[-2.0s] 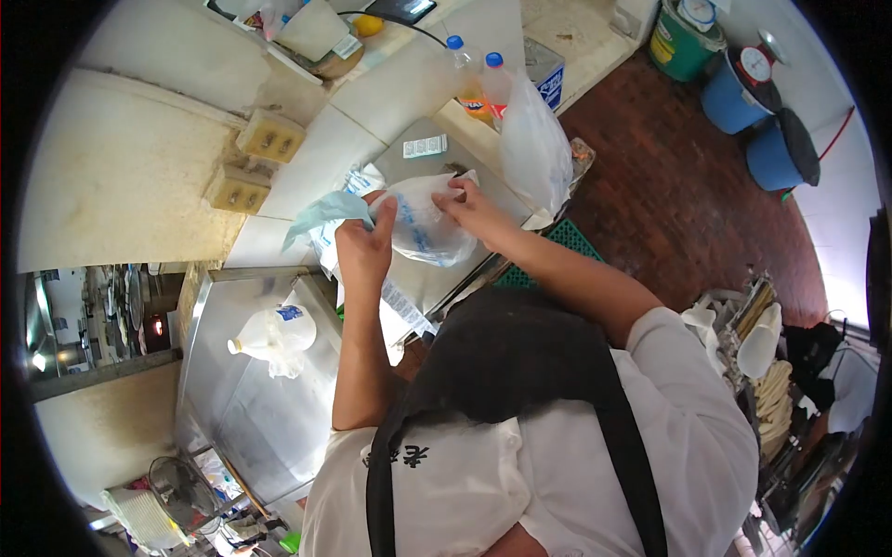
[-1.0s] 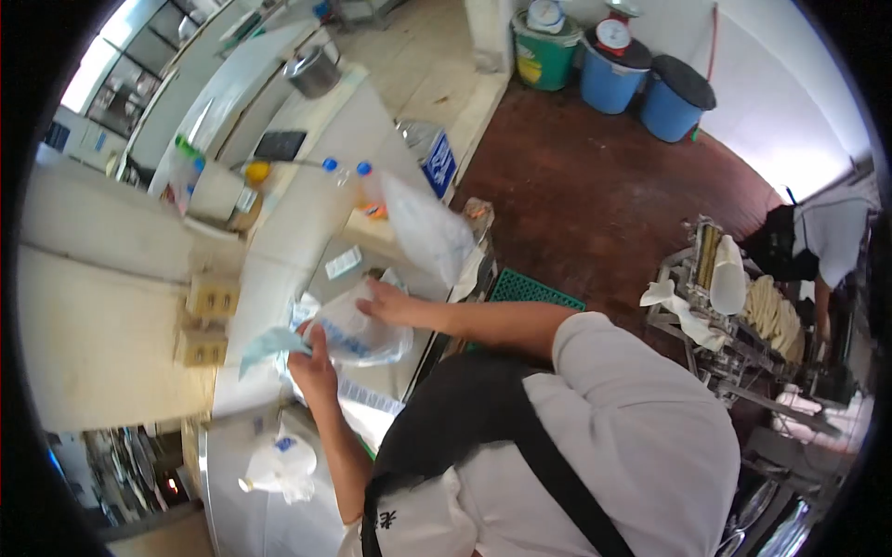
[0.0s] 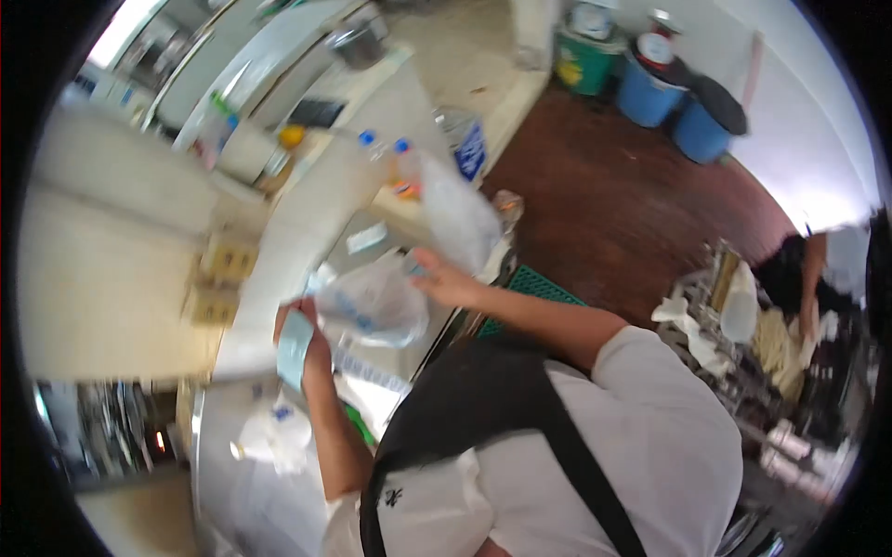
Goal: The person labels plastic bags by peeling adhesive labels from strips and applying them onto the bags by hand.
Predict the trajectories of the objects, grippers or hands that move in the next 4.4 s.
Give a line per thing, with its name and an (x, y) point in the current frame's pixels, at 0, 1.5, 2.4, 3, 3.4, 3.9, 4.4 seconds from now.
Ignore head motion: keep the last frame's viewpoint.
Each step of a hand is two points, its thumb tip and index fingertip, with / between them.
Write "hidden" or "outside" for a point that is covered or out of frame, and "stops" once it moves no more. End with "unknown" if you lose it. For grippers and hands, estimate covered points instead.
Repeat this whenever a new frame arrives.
label strip with light blue backing: (294, 347) (446, 298) (417, 244) (423, 264) (405, 294) (397, 294) (391, 280)
plain translucent plastic bag: (459, 219) (427, 214) (460, 218) stops
left hand: (307, 300)/(305, 304) (415, 208)/(424, 206) (457, 238)/(439, 227) (437, 259)/(447, 260) (370, 260)/(409, 257) (406, 288)/(409, 282) (410, 277)/(419, 275)
right hand: (411, 280)/(414, 253) (464, 186)/(454, 170) (475, 220)/(461, 179) (515, 238)/(518, 214) (449, 330)/(444, 310) (448, 315)/(445, 295) unknown

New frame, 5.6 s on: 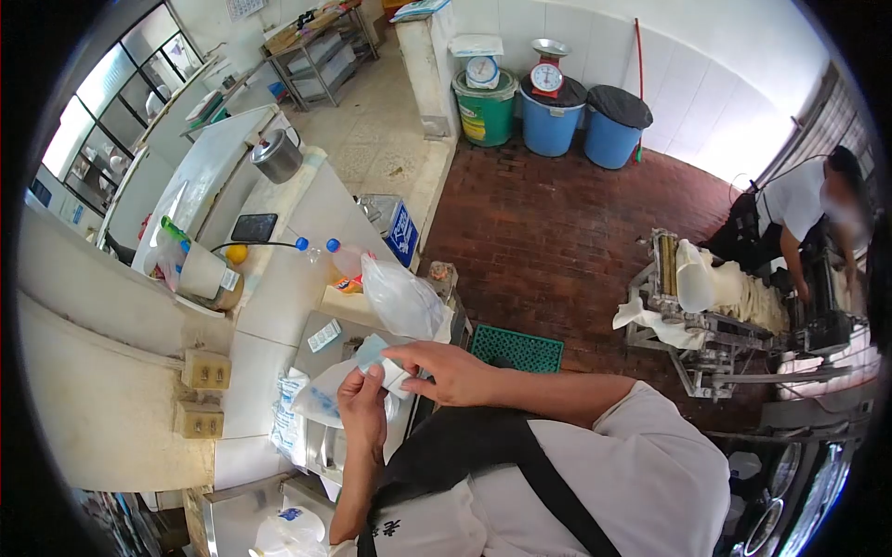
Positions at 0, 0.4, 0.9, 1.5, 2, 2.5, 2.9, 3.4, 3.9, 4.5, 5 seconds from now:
label strip with light blue backing: (382, 363) (388, 364) (385, 363) (390, 361) (388, 359) (400, 361) (404, 370) (399, 370) (361, 366) (219, 477) (286, 404)
left hand: (372, 365)/(384, 359) (362, 357)/(379, 360) (359, 356)/(373, 359) (372, 355)/(386, 355) (379, 358)/(387, 357) (388, 354)/(393, 361) (394, 361)/(397, 357) (390, 359)/(396, 354) (348, 360)/(358, 347) (212, 451)/(207, 449) (317, 397)/(304, 391)
right hand: (409, 384)/(385, 352) (400, 366)/(384, 337) (396, 368)/(378, 335) (405, 369)/(390, 336) (408, 368)/(400, 355) (419, 365)/(415, 354) (417, 373)/(417, 366) (413, 372)/(415, 366) (421, 374)/(424, 368) (382, 385)/(384, 381) (380, 386)/(379, 384)

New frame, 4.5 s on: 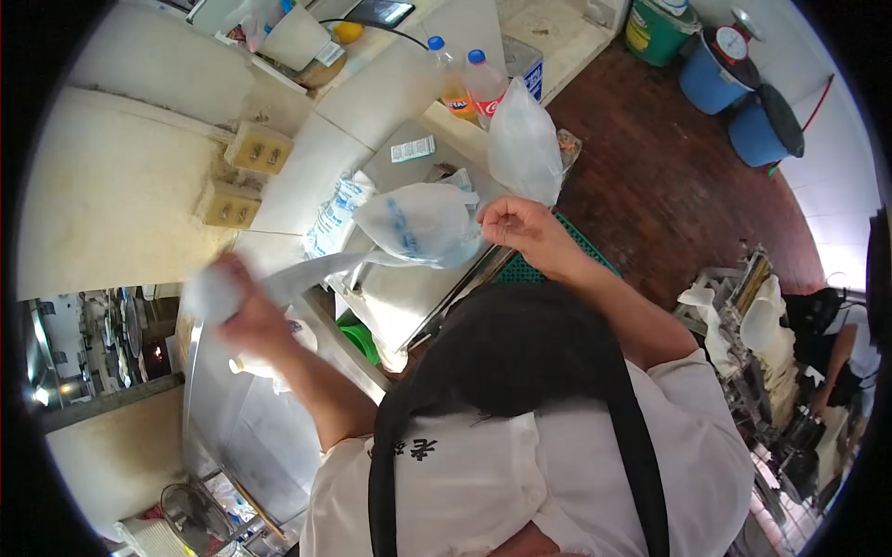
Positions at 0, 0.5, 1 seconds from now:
label strip with light blue backing: (223, 291) (349, 211) (348, 230)
left hand: (225, 254)/(220, 250) (393, 215)/(378, 202) (405, 211)/(387, 214)
right hand: (485, 233)/(486, 229) (476, 233)/(474, 229) (451, 212)/(450, 209)

